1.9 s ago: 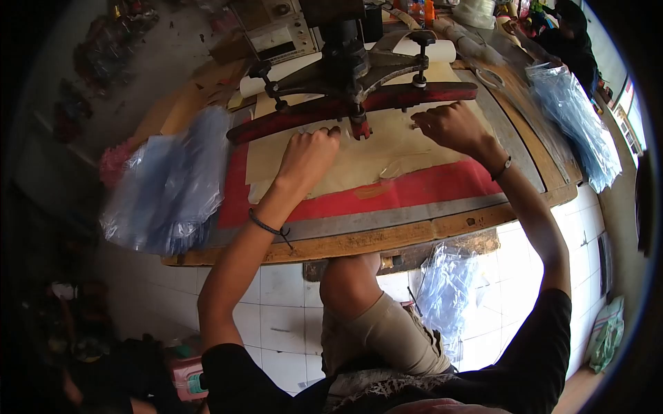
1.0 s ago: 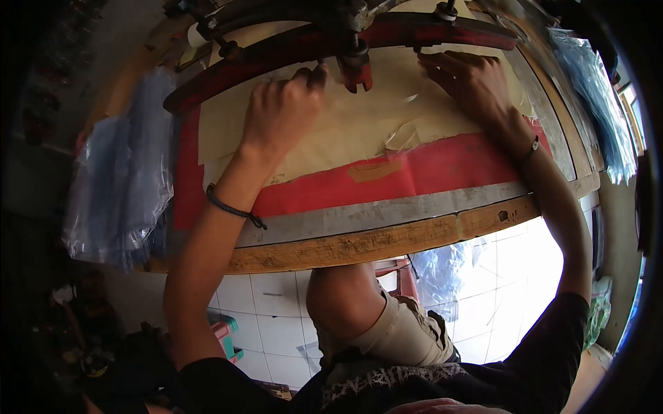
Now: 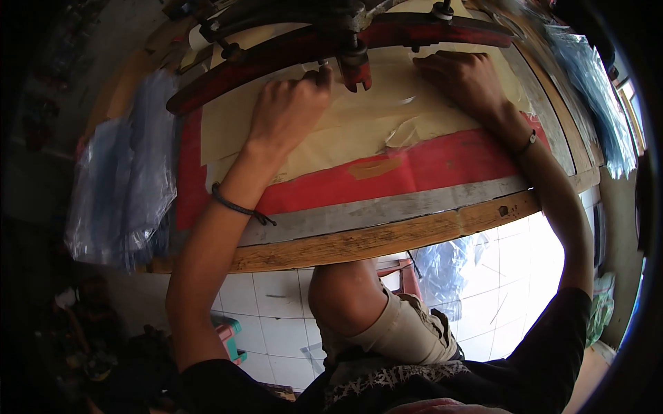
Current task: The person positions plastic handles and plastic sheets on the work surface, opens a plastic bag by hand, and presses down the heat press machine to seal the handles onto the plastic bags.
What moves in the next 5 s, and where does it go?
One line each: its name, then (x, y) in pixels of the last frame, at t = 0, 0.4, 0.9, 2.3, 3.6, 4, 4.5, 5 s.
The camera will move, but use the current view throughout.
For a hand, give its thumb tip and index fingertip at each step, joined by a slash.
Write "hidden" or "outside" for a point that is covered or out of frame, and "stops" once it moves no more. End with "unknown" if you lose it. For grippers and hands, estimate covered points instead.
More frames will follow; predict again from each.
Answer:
left hand: (310, 85)/(320, 69) (310, 84)/(322, 62) (313, 85)/(313, 73) (311, 87)/(306, 83) (304, 113)/(298, 83) (315, 120)/(295, 80) (327, 134)/(309, 101) (301, 112)/(275, 111)
right hand: (428, 73)/(420, 63) (430, 72)/(421, 62) (433, 72)/(420, 62) (437, 78)/(429, 69) (457, 65)/(457, 52) (455, 64)/(453, 53) (461, 55)/(459, 55) (474, 52)/(468, 51)

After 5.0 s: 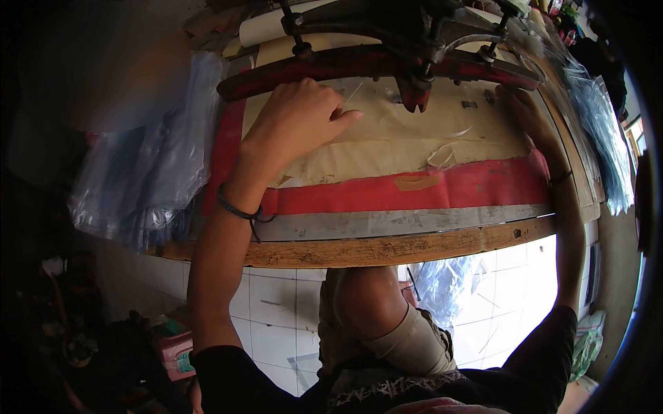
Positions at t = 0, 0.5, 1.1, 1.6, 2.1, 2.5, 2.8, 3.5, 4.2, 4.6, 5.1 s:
clear plastic bag with loop handle: (423, 101) (428, 100) (428, 99) (442, 116) (458, 179) (462, 304) (420, 360) outside outside (460, 332) (468, 204)
left hand: (356, 120)/(329, 115) (337, 108)/(323, 111) (339, 98)/(324, 116) (348, 145)/(332, 163) (366, 251)/(355, 263) (336, 355)/(349, 326) (382, 395)/(359, 352) outside outside/(315, 413) (326, 288)/(335, 251) (394, 146)/(376, 100)
right hand: (503, 92)/(497, 89) (506, 103)/(497, 99) (502, 109)/(497, 102) (513, 123)/(505, 116) (546, 171)/(529, 158) (537, 316)/(530, 313) (446, 392)/(452, 390) unknown

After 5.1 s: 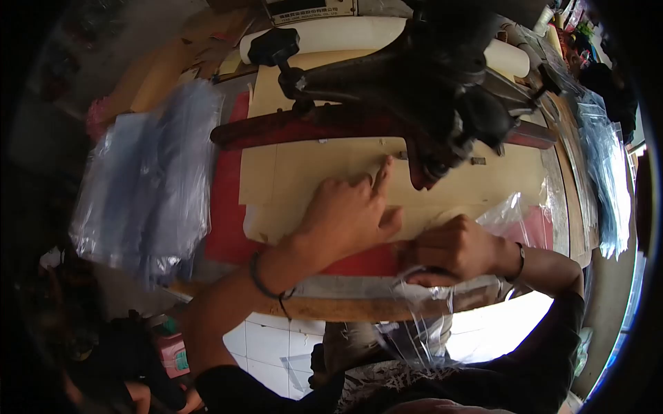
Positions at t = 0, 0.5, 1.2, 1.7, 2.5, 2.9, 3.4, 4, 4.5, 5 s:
clear plastic bag with loop handle: (456, 285) (447, 275) (448, 289) (448, 292) (453, 291) (449, 300) (443, 330) (444, 335) (458, 335) (455, 326)
left hand: (395, 211)/(383, 157) (404, 208)/(375, 148) (375, 209)/(367, 158) (381, 207)/(386, 166) (409, 215)/(382, 148) (411, 216)/(375, 151) (373, 262)/(348, 217) (350, 386)/(339, 368) (344, 384)/(335, 367) (337, 381)/(335, 365)
right hand: (414, 280)/(412, 262) (408, 275)/(414, 258) (408, 277)/(410, 258) (410, 280)/(409, 259) (409, 280)/(407, 260) (412, 280)/(409, 266) (428, 289)/(416, 272) (428, 298)/(425, 277) (429, 293)/(427, 274) (432, 270)/(436, 253)

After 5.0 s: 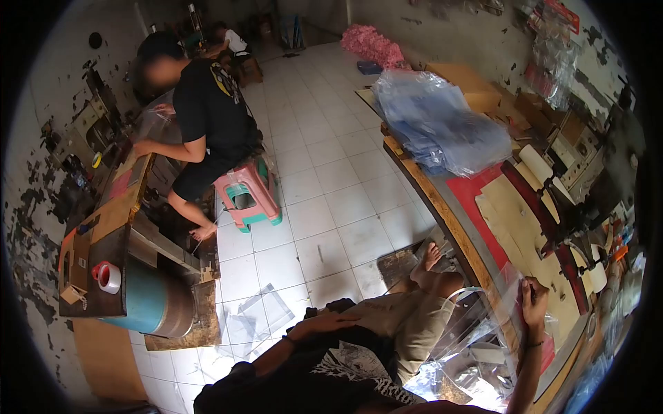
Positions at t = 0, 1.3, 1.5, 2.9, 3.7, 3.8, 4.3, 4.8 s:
clear plastic bag with loop handle: (489, 342) (489, 333) (488, 334) (487, 349) (447, 379) (460, 374) (501, 323) (479, 302)
left hand: (353, 324)/(359, 317) (413, 290)/(415, 288) (471, 259)/(476, 256) (512, 258)/(514, 257) (479, 308)/(480, 300) (462, 334)/(488, 319) (456, 302)/(481, 275) (368, 287)/(385, 303)
right hand: (526, 280)/(525, 285) (533, 279)/(529, 287) (539, 283)/(533, 289) (526, 326)/(518, 336) (490, 406)/(480, 405) (508, 382)/(501, 387) (554, 308)/(551, 315) (536, 321)/(533, 320)

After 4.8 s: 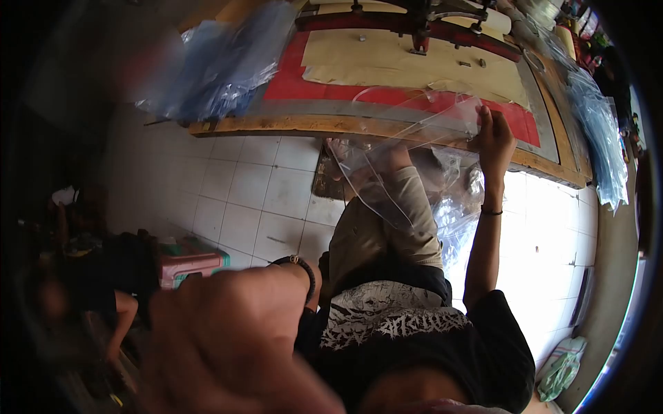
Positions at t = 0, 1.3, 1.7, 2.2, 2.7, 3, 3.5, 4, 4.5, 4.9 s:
clear plastic bag with loop handle: (409, 150) (419, 171) (410, 180) (413, 182) (416, 186) (415, 186) (415, 185) (413, 190) (412, 188) (420, 194)
left hand: outside (360, 169)/(347, 140) (348, 157)/(335, 126) (350, 161)/(348, 147) (349, 146)/(350, 146) (356, 152)/(355, 146) (366, 152)/(356, 149) (358, 154)/(364, 151) (361, 153)/(364, 148) (358, 176)/(360, 163)
right hand: (485, 110)/(479, 111) (493, 170)/(486, 165) (484, 186)/(492, 156) (488, 176)/(495, 162) (492, 168)/(489, 163) (488, 168)/(487, 167) (478, 169)/(480, 169) (473, 179)/(474, 179) (471, 179)/(471, 180) (476, 202)/(480, 188)

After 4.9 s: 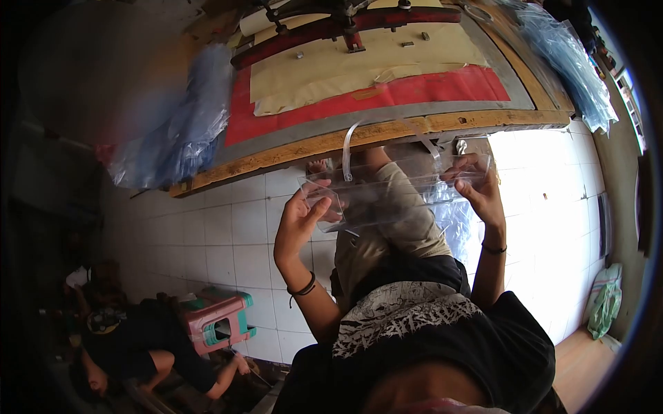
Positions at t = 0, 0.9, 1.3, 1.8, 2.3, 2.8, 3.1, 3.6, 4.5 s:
clear plastic bag with loop handle: (394, 195) (399, 185) (393, 177) (387, 182) (386, 176) (386, 176) (386, 180) (390, 187) (411, 193)
left hand: (327, 196)/(328, 182) (334, 181)/(308, 148) (311, 166)/(319, 154) (304, 161)/(311, 158) (295, 165)/(302, 163) (295, 169)/(303, 163) (318, 170)/(313, 166) (325, 172)/(325, 161) (336, 183)/(329, 170)
right hand: (454, 184)/(455, 168) (476, 162)/(478, 140) (472, 139)/(474, 118) (471, 134)/(461, 131) (467, 139)/(452, 132) (466, 143)/(455, 134) (466, 139)/(458, 135) (455, 142)/(459, 126) (492, 162)/(499, 140)

